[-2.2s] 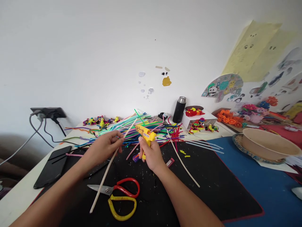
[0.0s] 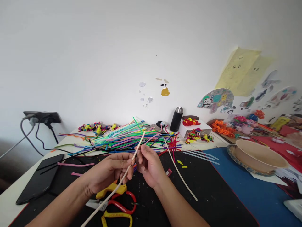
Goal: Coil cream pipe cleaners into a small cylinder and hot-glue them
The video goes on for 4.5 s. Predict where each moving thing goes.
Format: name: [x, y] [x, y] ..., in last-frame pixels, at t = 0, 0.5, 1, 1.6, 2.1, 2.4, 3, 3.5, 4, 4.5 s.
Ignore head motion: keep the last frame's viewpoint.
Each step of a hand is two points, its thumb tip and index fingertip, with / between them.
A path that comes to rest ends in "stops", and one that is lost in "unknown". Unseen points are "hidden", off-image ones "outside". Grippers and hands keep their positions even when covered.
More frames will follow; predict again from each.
cream pipe cleaner: [121, 182] [119, 189] [148, 176] [147, 186] [145, 183] [144, 185] [143, 186] stops
small purple and blue pipe cleaner cylinder: [134, 169] [134, 169] [134, 169] [132, 158] [130, 149] [124, 145] [124, 142] [126, 142] [127, 143] [129, 144]
left hand: [135, 162]/[135, 166] [138, 164]/[137, 169] [133, 156]/[132, 158] [136, 171]/[142, 165] [133, 148]/[132, 144] [127, 144]/[125, 143] [125, 143]/[128, 137] [127, 142]/[128, 136] [127, 143]/[129, 139] [128, 144]/[128, 140]
right hand: [143, 146]/[136, 150] [140, 148]/[135, 152] [148, 140]/[147, 145] [143, 144]/[142, 152] [143, 145]/[142, 151] [138, 148]/[138, 157] [132, 152]/[134, 160] [132, 153]/[134, 162] stops

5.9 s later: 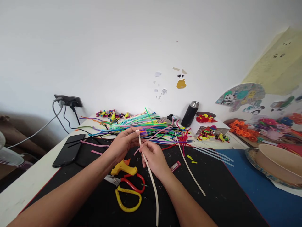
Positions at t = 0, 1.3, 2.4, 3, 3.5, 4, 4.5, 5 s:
right hand: [139, 144]/[141, 152] [141, 143]/[142, 151] [145, 142]/[146, 149] stops

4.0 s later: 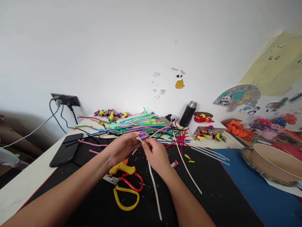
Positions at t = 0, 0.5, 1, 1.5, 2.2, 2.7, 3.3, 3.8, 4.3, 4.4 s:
cream pipe cleaner: [152, 175] [152, 175] [153, 175] [152, 177] [156, 179] [161, 178] [161, 178] [160, 179] [159, 173] [159, 173]
left hand: [140, 133]/[142, 135] [139, 136]/[138, 137] [138, 137]/[139, 135] [138, 136]/[139, 133] [143, 138]/[143, 137] [143, 141]/[141, 130] [143, 144]/[143, 138] [142, 143]/[143, 138] [142, 138]/[140, 135] [143, 138]/[140, 135]
right hand: [143, 142]/[144, 148] [143, 143]/[144, 149] [142, 142]/[144, 149] [141, 142]/[141, 141] [140, 141]/[142, 142] [146, 137]/[146, 141] [144, 138]/[145, 143] stops

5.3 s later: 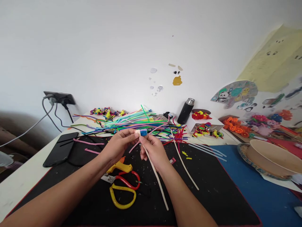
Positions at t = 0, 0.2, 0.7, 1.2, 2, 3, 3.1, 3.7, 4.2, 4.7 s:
cream pipe cleaner: [154, 169] [154, 169] [153, 169] [151, 169] [155, 168] [152, 166] [151, 166] [151, 165] stops
left hand: [140, 134]/[138, 135] [140, 134]/[138, 136] [141, 134]/[137, 140] [141, 134]/[139, 139] [141, 138]/[141, 129] [139, 135]/[138, 133] [140, 135]/[138, 134] [140, 133]/[138, 134] [140, 132]/[139, 136] [141, 133]/[139, 140]

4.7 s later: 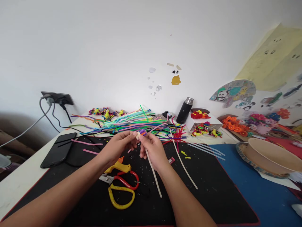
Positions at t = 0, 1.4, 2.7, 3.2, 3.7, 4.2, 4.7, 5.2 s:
cream pipe cleaner: [151, 163] [150, 162] [148, 160] [150, 160] [149, 157] stops
left hand: [140, 133]/[138, 140] [143, 138]/[142, 137] [141, 134]/[139, 134] [140, 134]/[138, 134] [139, 134]/[137, 137] [141, 136]/[142, 136] [141, 140]/[142, 133] [141, 137]/[139, 135]

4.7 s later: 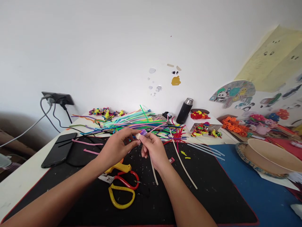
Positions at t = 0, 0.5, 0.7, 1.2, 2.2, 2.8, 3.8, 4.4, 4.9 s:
cream pipe cleaner: [150, 156] [148, 155] [148, 154] [147, 153] [136, 136] [137, 138] [135, 135] stops

